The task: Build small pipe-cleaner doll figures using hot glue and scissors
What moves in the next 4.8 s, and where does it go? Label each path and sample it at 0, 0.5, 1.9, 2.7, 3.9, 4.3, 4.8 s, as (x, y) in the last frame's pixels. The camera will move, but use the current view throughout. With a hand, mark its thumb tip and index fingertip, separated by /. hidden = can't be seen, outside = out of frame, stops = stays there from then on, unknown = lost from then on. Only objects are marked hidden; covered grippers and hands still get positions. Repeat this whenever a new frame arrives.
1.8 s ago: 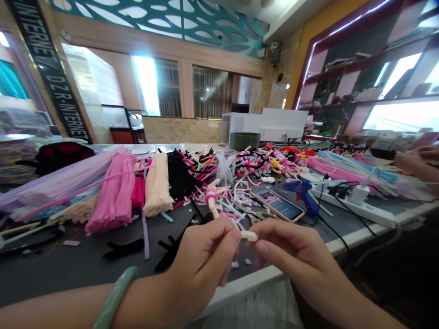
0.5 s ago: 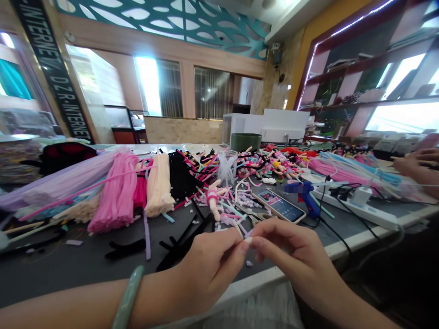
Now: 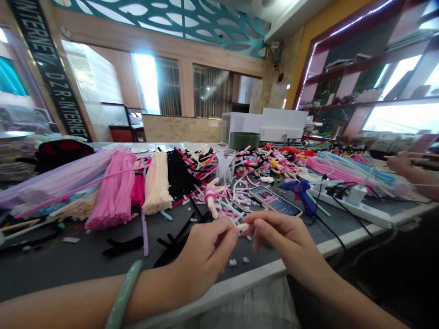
small cream pipe-cleaner doll limb: (243, 228) (244, 232) (244, 241) (240, 240) (244, 234) (245, 237) (241, 225)
left hand: (237, 231)/(233, 253) (239, 234)/(233, 256) (248, 247)/(244, 248) (241, 231)/(238, 239) (243, 231)/(237, 237) (240, 231)/(235, 239) (236, 223)/(231, 230)
right hand: (252, 223)/(243, 225) (280, 203)/(282, 222) (251, 241)/(246, 241) (240, 249)/(243, 246) (250, 231)/(252, 241) (284, 213)/(294, 226) (298, 197)/(313, 205)

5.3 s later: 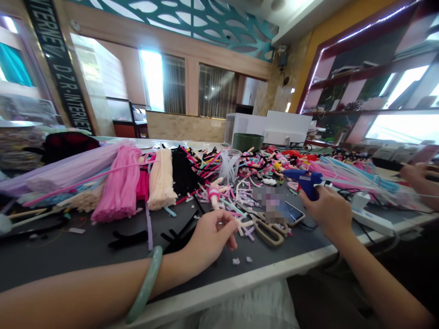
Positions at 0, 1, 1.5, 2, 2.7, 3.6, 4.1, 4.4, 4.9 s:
small cream pipe-cleaner doll limb: (245, 224) (236, 215) stops
blue hot glue gun: (306, 181) (282, 229) (278, 230) (276, 229) (277, 230) (276, 229) (277, 228) (277, 229) (281, 226)
left hand: (240, 220)/(236, 228) (232, 212)/(228, 217) (228, 209)/(226, 213) (231, 212)/(228, 216) (232, 211)/(227, 216) (231, 211)/(228, 214) stops
right hand: (301, 190)/(310, 194) (273, 244)/(268, 237) (270, 244)/(267, 242) (269, 244)/(267, 246) (269, 244)/(269, 249) (270, 245)/(270, 249) (269, 244)/(269, 247) (269, 243)/(269, 247) (272, 243)/(270, 243)

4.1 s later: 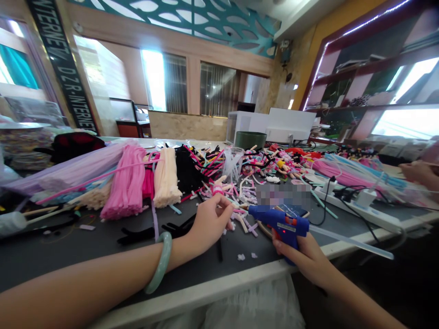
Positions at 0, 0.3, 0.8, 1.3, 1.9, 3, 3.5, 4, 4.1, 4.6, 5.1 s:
small cream pipe-cleaner doll limb: (240, 211) (239, 211) (240, 210) (240, 210) (240, 211) (242, 211) (242, 211) (244, 213) (247, 214) (250, 221) (249, 225)
blue hot glue gun: (283, 224) (283, 225) (287, 222) (318, 197) (311, 172) (308, 191) (308, 191) (304, 191) stops
left hand: (235, 207)/(232, 210) (234, 206)/(231, 210) (234, 206)/(231, 210) (235, 207)/(232, 212) (235, 208)/(233, 212) (237, 210)/(234, 213) (238, 209)/(235, 214) (239, 211)/(236, 215) (241, 213)/(238, 217) (246, 217)/(242, 223) (247, 224)/(243, 227)
right hand: (275, 240)/(274, 243) (274, 239)/(274, 243) (277, 239)/(275, 240) (301, 211)/(297, 211) (301, 183)/(306, 192) (301, 201)/(316, 206) (305, 201)/(316, 205) (305, 197)/(325, 204) (298, 202)/(310, 205) (256, 224)/(257, 228) (257, 223)/(256, 228)

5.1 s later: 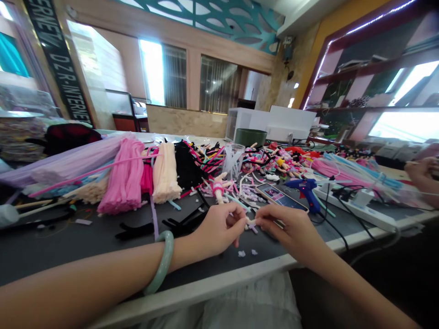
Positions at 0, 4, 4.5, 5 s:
left hand: (249, 221)/(245, 224) (248, 226)/(235, 234) (250, 229)/(235, 237) (249, 215)/(241, 235)

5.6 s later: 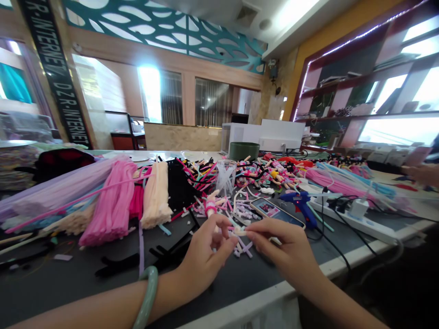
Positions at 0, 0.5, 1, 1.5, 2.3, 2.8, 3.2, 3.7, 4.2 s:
small cream pipe-cleaner doll limb: (239, 233) (239, 231) (239, 233) (238, 234) (240, 248) (242, 248) (241, 242) (240, 242) (236, 238)
left hand: (235, 238)/(231, 230) (232, 234)/(232, 227) (234, 236)/(233, 233) (232, 233)/(231, 238) (238, 245)/(237, 252) (239, 244)/(237, 252) (240, 242)/(236, 251) (239, 242)/(236, 251) (235, 240)/(232, 248)
right hand: (250, 235)/(246, 236) (249, 232)/(244, 234) (249, 235)/(244, 237) (247, 236)/(243, 237) (246, 245)/(240, 244) (245, 240)/(247, 244) (246, 240)/(248, 244) (248, 242)/(244, 242) (243, 245)/(239, 238)

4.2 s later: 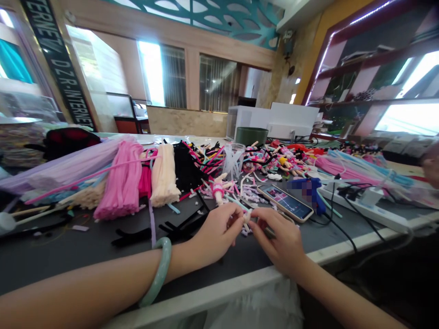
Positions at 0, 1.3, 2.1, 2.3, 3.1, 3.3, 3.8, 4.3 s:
left hand: (246, 218)/(243, 226) (246, 221)/(243, 228) (233, 201)/(233, 196) (227, 198)/(222, 175) (253, 228)/(248, 215) (252, 227)/(247, 218) (250, 221)/(250, 218) (250, 220)/(250, 221)
right hand: (254, 224)/(249, 217) (263, 225)/(260, 226) (259, 225)/(253, 223) stops

